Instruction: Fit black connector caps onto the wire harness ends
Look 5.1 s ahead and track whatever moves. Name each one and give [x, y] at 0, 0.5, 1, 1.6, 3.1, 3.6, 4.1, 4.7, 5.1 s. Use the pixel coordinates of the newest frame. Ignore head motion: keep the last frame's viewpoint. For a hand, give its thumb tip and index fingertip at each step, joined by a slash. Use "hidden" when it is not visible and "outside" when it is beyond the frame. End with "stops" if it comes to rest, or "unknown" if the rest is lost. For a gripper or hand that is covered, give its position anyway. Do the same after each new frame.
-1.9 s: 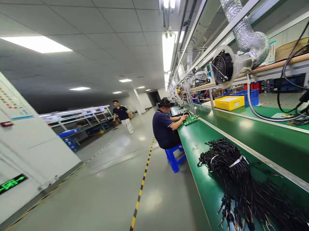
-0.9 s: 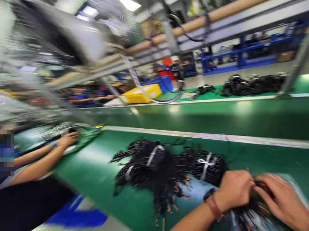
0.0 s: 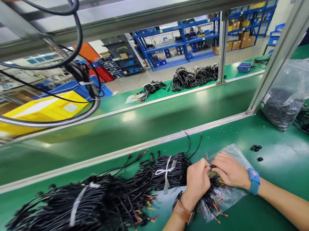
black cable with colored wire ends: [208, 168] [208, 166] [209, 167] [209, 165] hidden hidden [207, 159] [208, 164] [208, 162]
small black connector cap: [213, 167] [213, 164] [213, 166] [214, 165] hidden hidden [211, 159] [214, 164] [215, 162]

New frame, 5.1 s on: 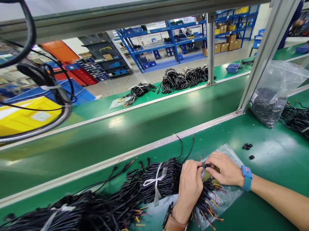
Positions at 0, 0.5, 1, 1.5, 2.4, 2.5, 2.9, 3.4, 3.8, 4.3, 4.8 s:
black cable with colored wire ends: [200, 159] [200, 159] [200, 159] [200, 159] [198, 165] [198, 165] [201, 166] [200, 165] [201, 164] [204, 172] [205, 173]
left hand: [200, 168]/[203, 170] [199, 168]/[202, 175] [200, 168]/[202, 174] [199, 168]/[202, 175] [194, 169]/[198, 168] [194, 170]/[199, 169] [196, 173]/[202, 174] [196, 170]/[202, 162] [200, 168]/[202, 168] [200, 173]/[202, 181] [199, 172]/[202, 179]
right hand: [208, 169]/[207, 169] [207, 170]/[206, 172] [207, 170]/[205, 171] [206, 170]/[205, 172] [211, 170]/[194, 161] [212, 169]/[194, 162] [204, 164]/[203, 166] [209, 164]/[203, 167] [211, 160]/[206, 161] [212, 172]/[211, 177] [213, 173]/[209, 175]

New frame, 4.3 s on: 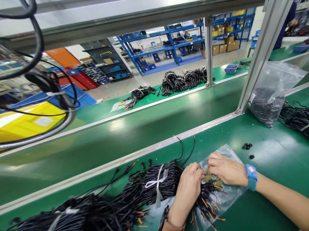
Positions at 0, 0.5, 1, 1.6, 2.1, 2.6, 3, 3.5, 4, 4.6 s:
black cable with colored wire ends: [205, 173] [206, 173] [205, 172] [205, 172] [206, 172] [206, 173] [206, 173] [206, 174] [206, 172] [205, 166]
small black connector cap: hidden hidden hidden hidden hidden hidden [240, 144] [224, 145] [216, 155] [215, 157]
left hand: [201, 174]/[203, 181] [200, 172]/[203, 180] [200, 174]/[203, 180] [200, 172]/[203, 178] [198, 171]/[202, 177] [200, 172]/[203, 177] [201, 173]/[203, 178] [202, 174]/[203, 179] [201, 172]/[203, 178] [200, 167]/[202, 173]
right hand: [213, 173]/[212, 177] [214, 173]/[210, 175] [214, 175]/[211, 178] [216, 172]/[212, 175] [238, 139]/[239, 142] [241, 146]/[245, 149] [242, 147]/[245, 150] [224, 148]/[224, 150] [214, 158]/[216, 159] [215, 157]/[213, 159]

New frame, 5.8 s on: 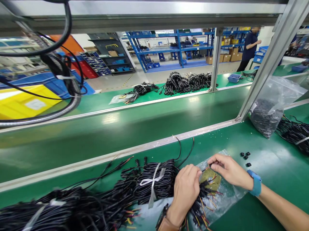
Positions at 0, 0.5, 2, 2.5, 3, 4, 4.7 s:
small black connector cap: [210, 165] [211, 164] [212, 164] [211, 165] [212, 165] [208, 172] [208, 171]
left hand: [198, 171]/[199, 178] [198, 171]/[199, 178] [198, 170]/[198, 179] [198, 170]/[198, 178] [198, 171]/[198, 179] [203, 177]/[204, 180] [204, 180]/[205, 175]
right hand: [212, 165]/[209, 166] [213, 163]/[209, 164] [212, 165]/[208, 166] [211, 166]/[209, 165] [212, 168]/[208, 168] [208, 175]/[205, 174] [209, 174]/[203, 173]

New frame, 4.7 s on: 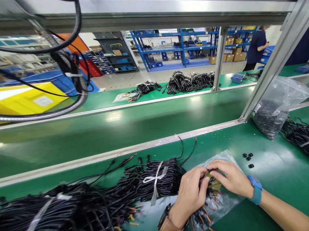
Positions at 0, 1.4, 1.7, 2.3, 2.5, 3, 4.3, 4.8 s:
small black connector cap: [210, 171] [208, 169] [209, 170] [208, 171] [207, 171] [206, 172] [204, 173] [205, 171]
left hand: [206, 179]/[208, 174] [203, 172]/[204, 174] [200, 172]/[202, 181] [200, 173]/[202, 182] [201, 172]/[202, 179] [198, 172]/[201, 179] [196, 174]/[201, 180] [198, 171]/[200, 178]
right hand: [212, 173]/[206, 173] [207, 172]/[206, 171] [209, 173]/[207, 174] [203, 174]/[208, 180] [206, 174]/[206, 175] [207, 175]/[207, 177] [204, 176]/[206, 179] [205, 176]/[204, 173]

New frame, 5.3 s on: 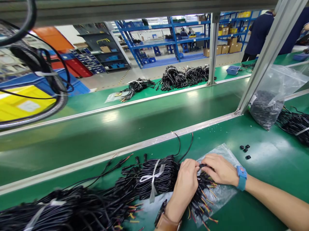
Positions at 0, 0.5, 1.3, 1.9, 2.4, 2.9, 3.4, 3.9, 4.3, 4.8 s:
black cable with colored wire ends: [191, 146] [191, 146] [191, 146] [201, 158] [205, 166] [204, 167] [204, 166] [202, 166] [205, 166] [205, 164]
small black connector cap: hidden hidden hidden hidden [213, 152] [209, 158] hidden hidden hidden hidden
left hand: [196, 167]/[200, 171] [194, 167]/[198, 174] [197, 165]/[196, 168] [197, 164]/[196, 165] [198, 167]/[200, 172] [195, 167]/[198, 174] [197, 166]/[198, 172] [198, 168]/[199, 171] [198, 167]/[198, 174] [200, 164]/[197, 174]
right hand: [203, 168]/[203, 170] [202, 168]/[203, 172] [217, 143]/[216, 140] [240, 146]/[237, 145] [214, 154]/[213, 156] [212, 161]/[210, 163] [212, 163]/[211, 167] [209, 169]/[209, 173] [213, 160]/[212, 163] [213, 158]/[212, 162]

